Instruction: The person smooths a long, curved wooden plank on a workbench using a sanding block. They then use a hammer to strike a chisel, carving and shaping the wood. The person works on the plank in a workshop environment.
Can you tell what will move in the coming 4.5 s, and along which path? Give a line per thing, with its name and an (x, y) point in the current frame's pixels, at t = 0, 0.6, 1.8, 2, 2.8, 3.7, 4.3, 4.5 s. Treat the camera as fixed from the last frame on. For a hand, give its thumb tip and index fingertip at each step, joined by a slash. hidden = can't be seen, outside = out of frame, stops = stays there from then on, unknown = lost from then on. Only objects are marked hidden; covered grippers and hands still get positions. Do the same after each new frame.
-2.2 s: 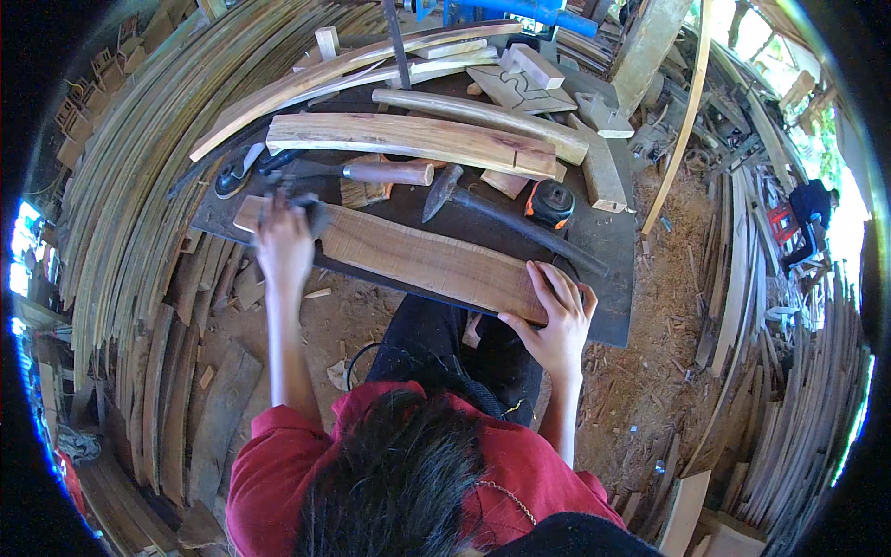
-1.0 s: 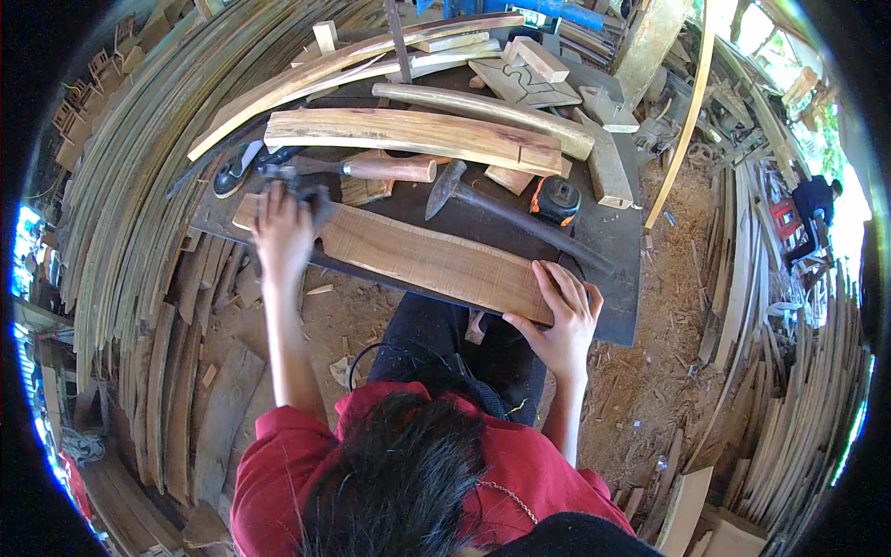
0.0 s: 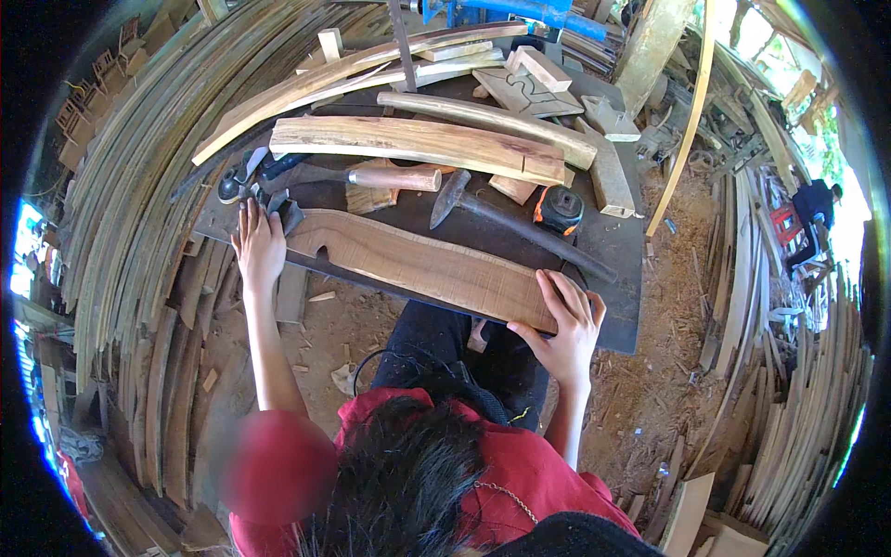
dark grey sandpaper block: (280, 209) (273, 204) (280, 209) (303, 212) (598, 321) (459, 273) (390, 243) (521, 296)
left hand: (276, 214)/(261, 202) (268, 209)/(258, 198) (285, 215)/(279, 210) (298, 219)/(290, 209) (552, 342)/(572, 339) (342, 225)/(354, 211) (341, 229)/(357, 208) (337, 235)/(353, 213)

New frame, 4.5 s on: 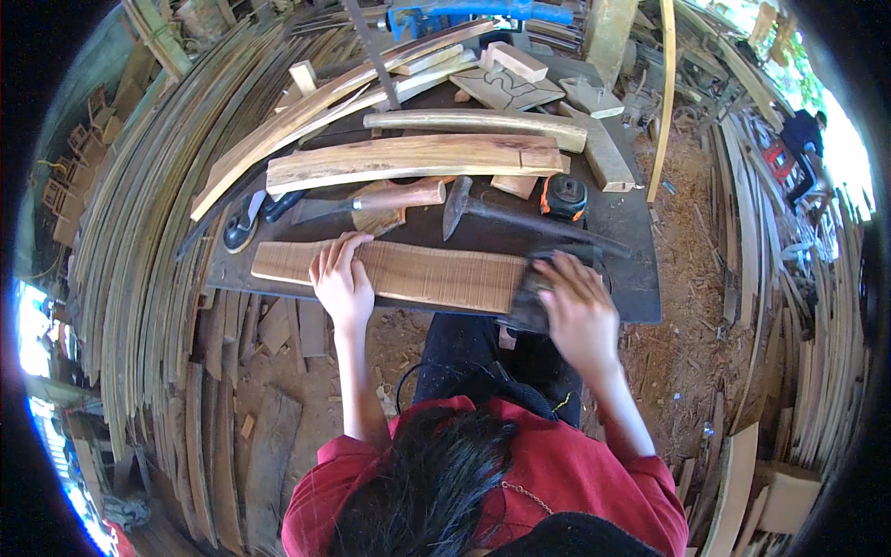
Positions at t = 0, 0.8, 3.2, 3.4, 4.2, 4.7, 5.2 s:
dark grey sandpaper block: (546, 288) (584, 291) (531, 283) (550, 284) (460, 266) (481, 266) (555, 286)
left hand: (354, 261)/(366, 237) (354, 259)/(367, 237) (356, 205)/(346, 179) (362, 249)/(359, 235) (372, 249)/(368, 233) (370, 252)/(368, 236) (368, 255)/(367, 240)
right hand: (538, 293)/(539, 266) (577, 297)/(581, 268) (528, 295)/(528, 267) (540, 293)/(543, 266) (459, 286)/(458, 261) (473, 279)/(473, 253) (545, 287)/(547, 262)

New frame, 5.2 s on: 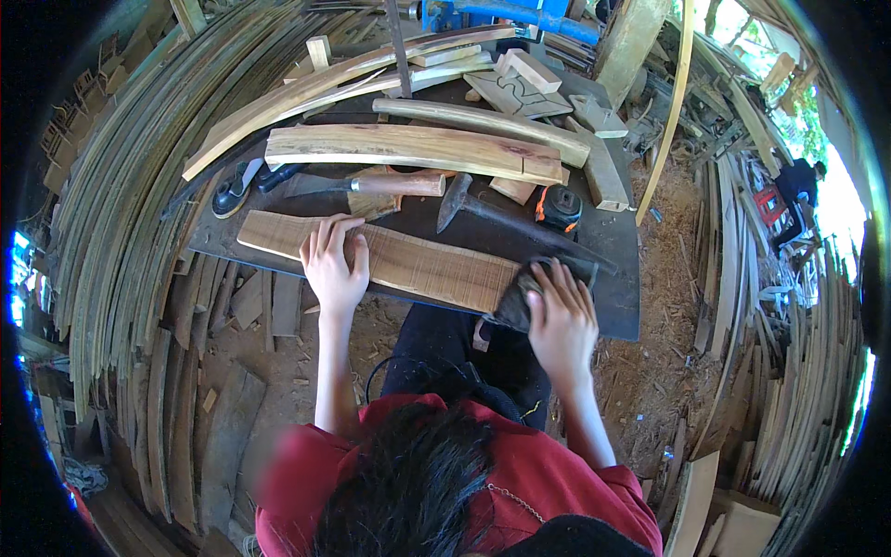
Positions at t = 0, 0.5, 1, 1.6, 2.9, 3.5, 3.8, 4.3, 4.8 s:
dark grey sandpaper block: (537, 291) (491, 290) (413, 248) (410, 253) (503, 271) (532, 286) (427, 268) (434, 262) (536, 299)
right hand: (528, 291)/(533, 267) (490, 300)/(492, 272) (409, 263)/(411, 238) (416, 281)/(432, 256) (492, 300)/(503, 292) (515, 313)/(525, 304) (433, 299)/(440, 286) (439, 296)/(444, 280) (525, 327)/(524, 297)

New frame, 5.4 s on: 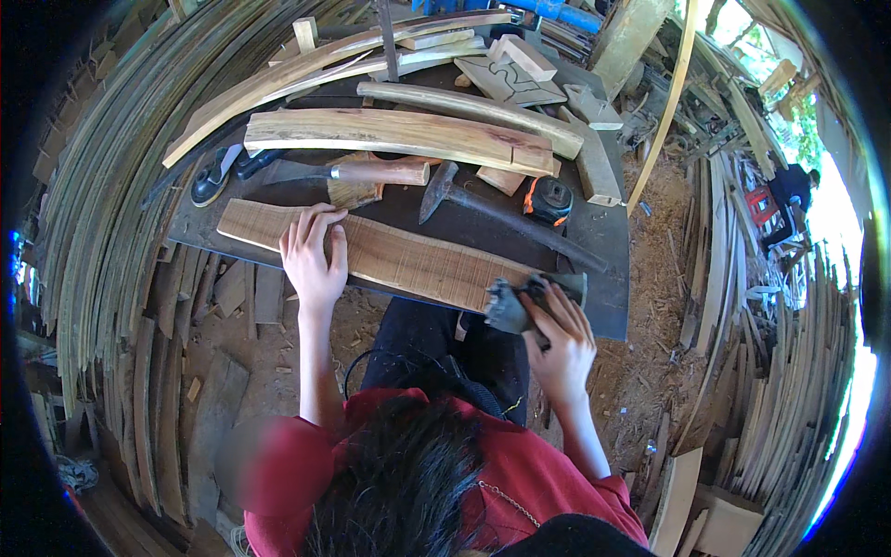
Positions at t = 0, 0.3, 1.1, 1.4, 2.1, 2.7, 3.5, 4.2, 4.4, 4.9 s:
dark grey sandpaper block: (529, 301) (381, 247) (388, 238) (547, 278) (542, 286) (462, 271) (380, 243) (311, 214) (399, 237) (286, 212)
left hand: (337, 227)/(340, 214) (339, 222)/(342, 210) (336, 224)/(340, 211) (338, 226)/(342, 213) (337, 225)/(342, 213) (465, 263)/(439, 209) (355, 248)/(365, 207) (313, 213)/(307, 205) (391, 240)/(381, 220) (284, 216)/(272, 203)
right hand: (528, 328)/(525, 297) (397, 284)/(390, 254) (397, 269)/(395, 240) (531, 303)/(538, 284) (530, 311)/(535, 284) (453, 304)/(470, 221) (549, 266)/(543, 278) (542, 261)/(542, 276) stops

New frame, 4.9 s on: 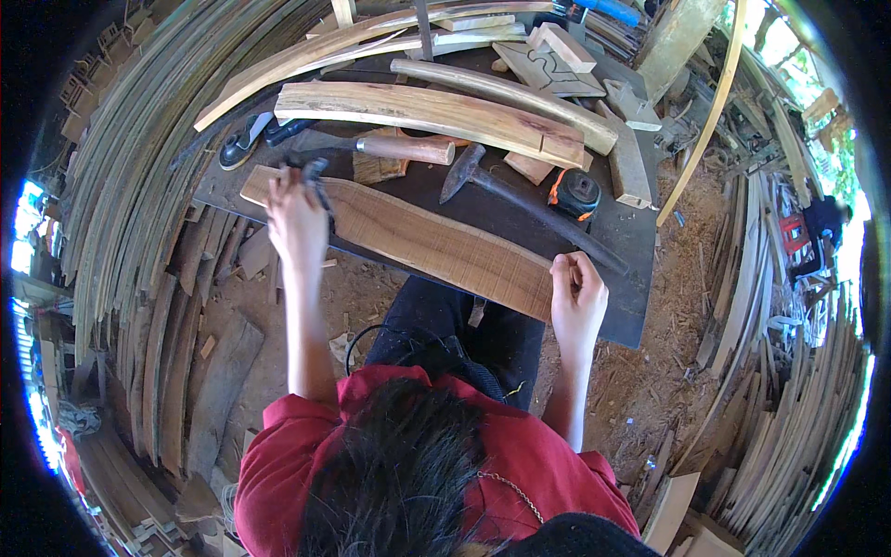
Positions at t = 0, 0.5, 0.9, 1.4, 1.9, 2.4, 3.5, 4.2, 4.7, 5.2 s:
dark grey sandpaper block: (309, 184) (252, 161) (330, 192) (349, 197) (252, 135) (396, 75) (380, 86) stops
dark metal hammer: (515, 198) (515, 198) (515, 198) (515, 198) (515, 198) (515, 198) (544, 189) (681, 401) (676, 493) (640, 447)
wooden-handled chisel: (379, 145) (379, 145) (379, 145) (379, 145) (379, 145) (379, 145) (383, 133) (536, 282) (547, 330) (525, 308)
curved brown plank with a notch: (416, 240) (416, 237) (418, 239) (419, 236) (414, 230) (420, 233) (421, 217) stops
left hand: (306, 187)/(296, 174) (258, 174)/(249, 166) (327, 197)/(319, 173) (345, 205)/(338, 184) (253, 142)/(240, 128) (401, 86)/(411, 66) (416, 144)/(412, 111) (557, 299)/(587, 264) (591, 355)/(577, 330) (580, 336)/(552, 308)
right hand: (561, 255)/(560, 272) (562, 254)/(561, 269) (562, 256)/(561, 272) (554, 258)/(556, 274) (550, 258)/(551, 271) (552, 261)/(554, 276) (576, 239)/(597, 237) (634, 393)/(620, 394) (651, 452)/(638, 450) (589, 418)/(589, 426)

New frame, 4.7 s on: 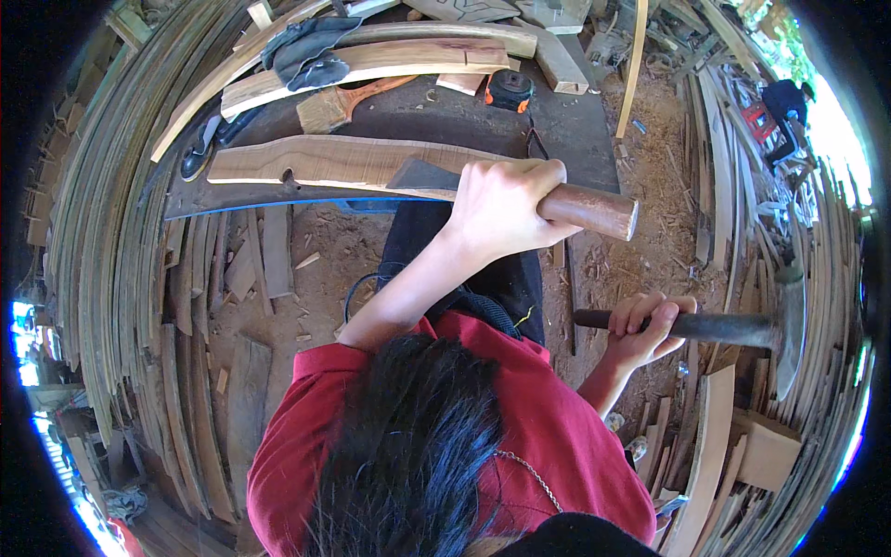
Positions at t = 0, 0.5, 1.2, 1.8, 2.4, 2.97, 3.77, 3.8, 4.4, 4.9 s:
dark metal hammer: (717, 329) (658, 292) (610, 251) (652, 269) (620, 255) (484, 161) (459, 170) (427, 153) (425, 125) (475, 135)
wooden-handled chisel: (515, 195) (485, 179) (457, 157) (394, 131) (379, 126) (344, 130) (301, 126) (299, 128) (271, 137) (208, 141)
left hand: (571, 217)/(546, 191) (551, 197)/(514, 176) (516, 168)/(489, 139) (456, 133)/(427, 113) (432, 126)/(402, 111) (398, 127)/(372, 110) (348, 113)/(329, 100) (343, 114)/(324, 101) (308, 124)/(289, 117) (232, 111)/(212, 112)
right hand: (673, 303)/(660, 310) (596, 290)/(600, 299) (559, 271)/(570, 280) (571, 256)/(579, 270) (532, 225)/(541, 239) (450, 214)/(460, 228) (408, 202)/(417, 214) (408, 203)/(418, 209) (394, 188)/(409, 195) (437, 186)/(448, 191)

